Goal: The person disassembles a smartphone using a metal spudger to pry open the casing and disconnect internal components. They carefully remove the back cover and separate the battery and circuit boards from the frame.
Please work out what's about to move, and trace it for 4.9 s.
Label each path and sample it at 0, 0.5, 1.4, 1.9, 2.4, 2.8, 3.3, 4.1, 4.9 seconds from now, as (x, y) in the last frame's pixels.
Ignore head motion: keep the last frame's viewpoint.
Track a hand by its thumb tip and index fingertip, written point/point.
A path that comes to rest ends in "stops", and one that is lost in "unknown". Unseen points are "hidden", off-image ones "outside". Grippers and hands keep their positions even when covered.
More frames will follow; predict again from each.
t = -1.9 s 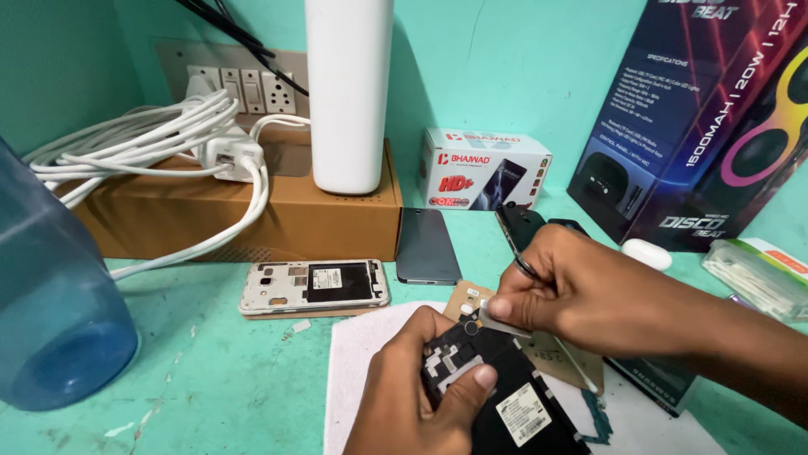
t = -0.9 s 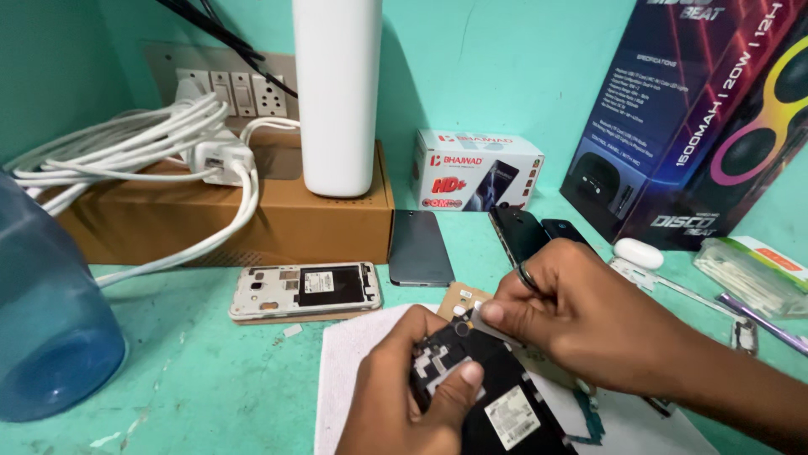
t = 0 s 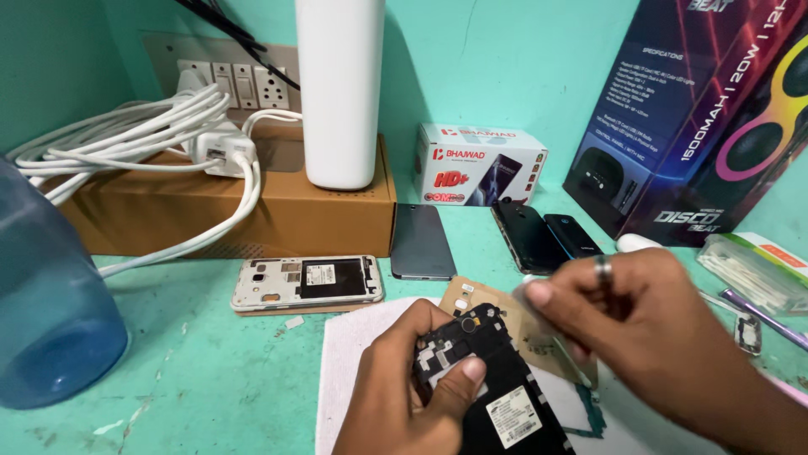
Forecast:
black phone midframe with grey metal reverse: (492, 385) (489, 387) (489, 387) (487, 392) (493, 389) (489, 387) (492, 388) (497, 390) (509, 388)
small flat metal pry blade: (533, 307) (620, 304) (623, 320) (623, 320) hidden hidden hidden hidden hidden
long metal tweezers: hidden hidden hidden (718, 276) (606, 262) (603, 266) (603, 272) (577, 258) (580, 272)
right hand: (531, 296)/(557, 335) (660, 351)/(673, 370) (725, 369)/(719, 367) (716, 340)/(729, 317) (543, 296)/(549, 302) (534, 296)/(539, 303) (523, 306)/(533, 316) (516, 306)/(524, 335) (539, 294)/(541, 321)

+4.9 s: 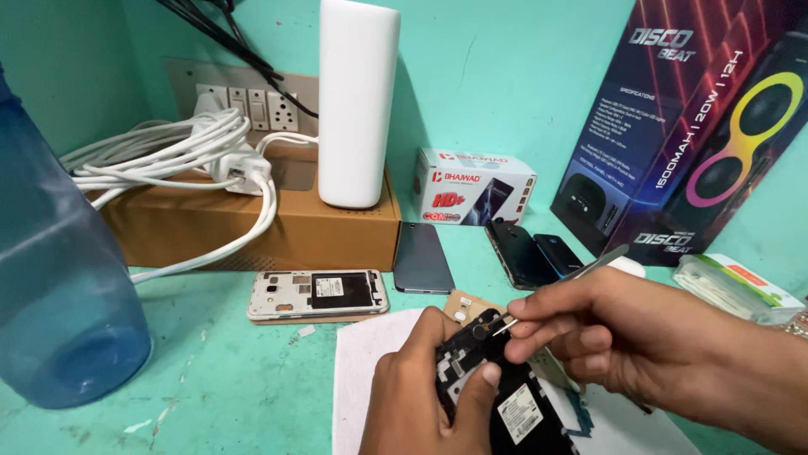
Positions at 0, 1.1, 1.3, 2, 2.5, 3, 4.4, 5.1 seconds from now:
black phone midframe with grey metal reverse: (505, 387) (500, 388) (499, 391) (500, 389) (499, 388) (500, 390) (499, 403) (499, 405)
long metal tweezers: (564, 286) (578, 288) (567, 290) (562, 292) (560, 293) (557, 296) (701, 378) outside
small round vibration motor: (480, 331) (478, 337) (477, 339) (476, 337) (476, 337) (478, 338) (581, 353) (581, 401)
left hand: (487, 367)/(473, 350) (479, 370)/(467, 362) (481, 369)/(470, 363) (486, 367)/(474, 362) (490, 360)/(476, 365) (486, 370)/(473, 371) (481, 372)/(469, 358) (479, 375)/(464, 363)
right hand: (529, 305)/(532, 330) (521, 306)/(525, 311) (521, 303)/(526, 311) (525, 301)/(532, 308) (524, 302)/(531, 307) (524, 303)/(531, 308) (629, 372)/(649, 380) outside

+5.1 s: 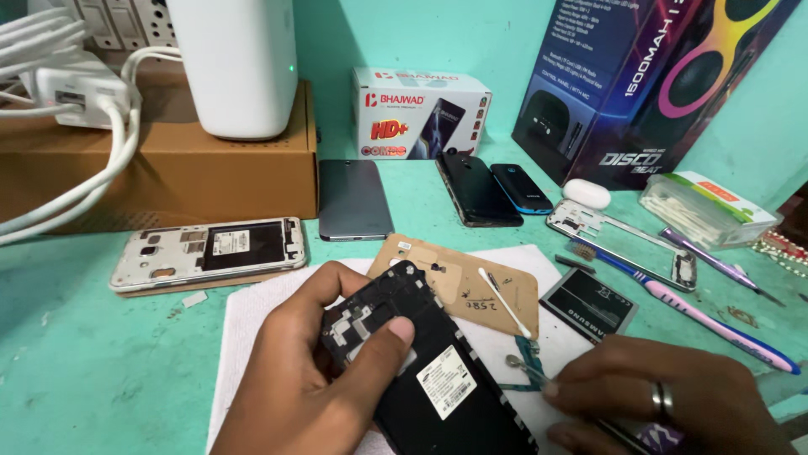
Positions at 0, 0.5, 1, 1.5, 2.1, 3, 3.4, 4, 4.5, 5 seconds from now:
black phone midframe with grey metal reverse: (427, 364) (425, 367) (426, 368) (428, 374) (428, 373) (418, 324) (414, 323) (423, 316) (440, 297) (418, 292)
long metal tweezers: (612, 427) (612, 421) (621, 429) (648, 444) (682, 388) (636, 298) (638, 289) stops
small round vibration motor: (514, 361) (534, 377) (534, 379) (532, 381) (522, 376) hidden hidden hidden hidden hidden
left hand: (402, 331)/(386, 317) (401, 334)/(384, 322) (404, 334)/(384, 324) (404, 334)/(384, 324) (404, 328)/(388, 317) (349, 287)/(305, 265) (344, 284)/(295, 256) (336, 270)/(309, 253) (389, 311)/(365, 293) (367, 298)/(343, 279)
right hand: (566, 426)/(569, 411) (581, 426)/(547, 395) (609, 438)/(562, 402) (621, 432)/(564, 392) (634, 367)/(629, 325) (679, 301)/(635, 267) (579, 351)/(574, 303) (546, 379)/(541, 343) (563, 322)/(566, 303) (537, 357)/(551, 307)

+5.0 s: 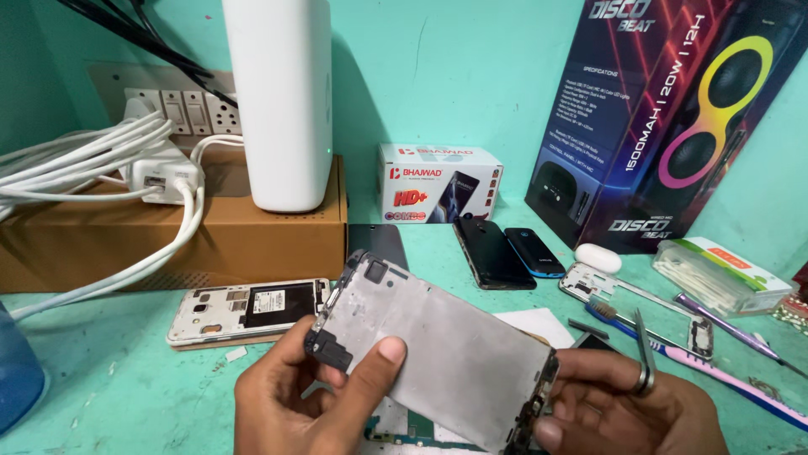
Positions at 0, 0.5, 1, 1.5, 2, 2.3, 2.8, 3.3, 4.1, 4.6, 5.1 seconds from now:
black phone midframe with grey metal reverse: (436, 351) (428, 357) (434, 358) (388, 353) (382, 363) (368, 388) (340, 392) (324, 379) (349, 384) (347, 386) (342, 390)
left hand: (391, 356)/(371, 338) (385, 350)/(366, 345) (385, 354)/(365, 351) (394, 368)/(352, 287) (389, 377)/(365, 298) (392, 410)/(359, 291) outside/(347, 298) (379, 448)/(344, 301) (404, 431)/(354, 316) (406, 439)/(353, 322) (398, 443)/(352, 323)
right hand: (550, 421)/(562, 370) (538, 418)/(547, 362) (540, 420)/(560, 370) (513, 431)/(519, 394) (538, 441)/(508, 408) outside/(483, 445) outside/(482, 414) (484, 452)/(487, 407) outside/(476, 429) outside/(476, 432) (481, 453)/(476, 430)

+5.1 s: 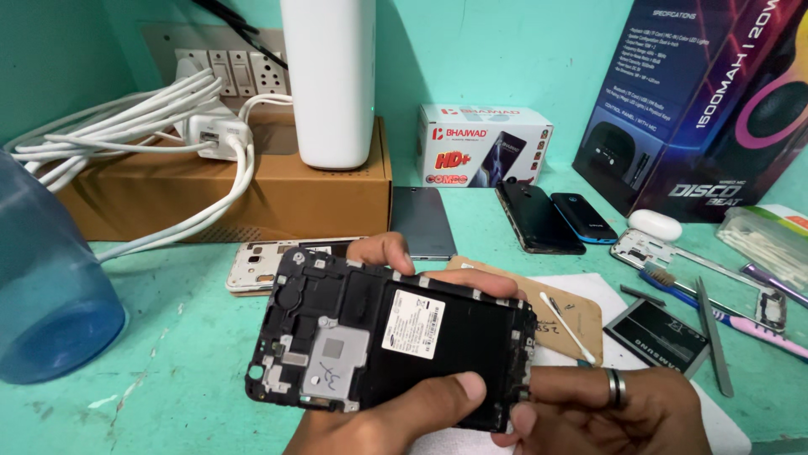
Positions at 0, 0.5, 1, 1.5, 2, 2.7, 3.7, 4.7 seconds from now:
black phone midframe with grey metal reverse: (394, 341) (393, 340) (402, 341) (448, 314) (449, 319) (453, 335) (468, 299) (444, 324)
left hand: (461, 389)/(411, 270) (466, 382)/(405, 266) (472, 393)/(421, 268) (446, 325)/(425, 259) (449, 317)/(425, 272) (440, 314)/(395, 271) (410, 271)/(414, 272) (441, 324)/(419, 257)
right hand: (530, 413)/(525, 390) (559, 433)/(540, 370) (534, 415)/(529, 391) (536, 406)/(530, 385) (563, 383)/(560, 369) (569, 406)/(556, 341) (567, 383)/(571, 352) (557, 401)/(542, 357)

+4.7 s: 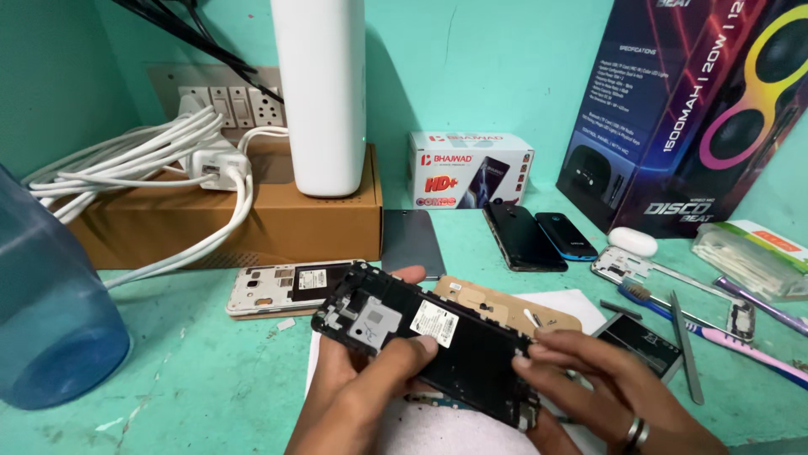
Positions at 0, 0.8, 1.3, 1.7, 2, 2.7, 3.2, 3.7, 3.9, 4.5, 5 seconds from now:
black phone midframe with grey metal reverse: (429, 344) (435, 349) (429, 342) (433, 343) (434, 342) (438, 347) (435, 346) (429, 344) (429, 345) (443, 318) (437, 330)
left hand: (424, 343)/(405, 281) (429, 350)/(413, 291) (430, 351)/(409, 276) (436, 358)/(422, 279) (441, 365)/(428, 279) (453, 369)/(439, 299) (451, 346)/(438, 325) (446, 342)/(451, 336) (446, 341)/(454, 342) (443, 326)/(428, 319) (366, 285)/(437, 291)
right hand: (536, 414)/(520, 372) (541, 402)/(560, 344) (544, 411)/(557, 322) (584, 389)/(543, 334) (553, 420)/(558, 346) (553, 414)/(554, 354) (548, 426)/(562, 359) (552, 430)/(553, 363) (571, 398)/(543, 349) (583, 408)/(542, 401) (528, 438)/(514, 395)

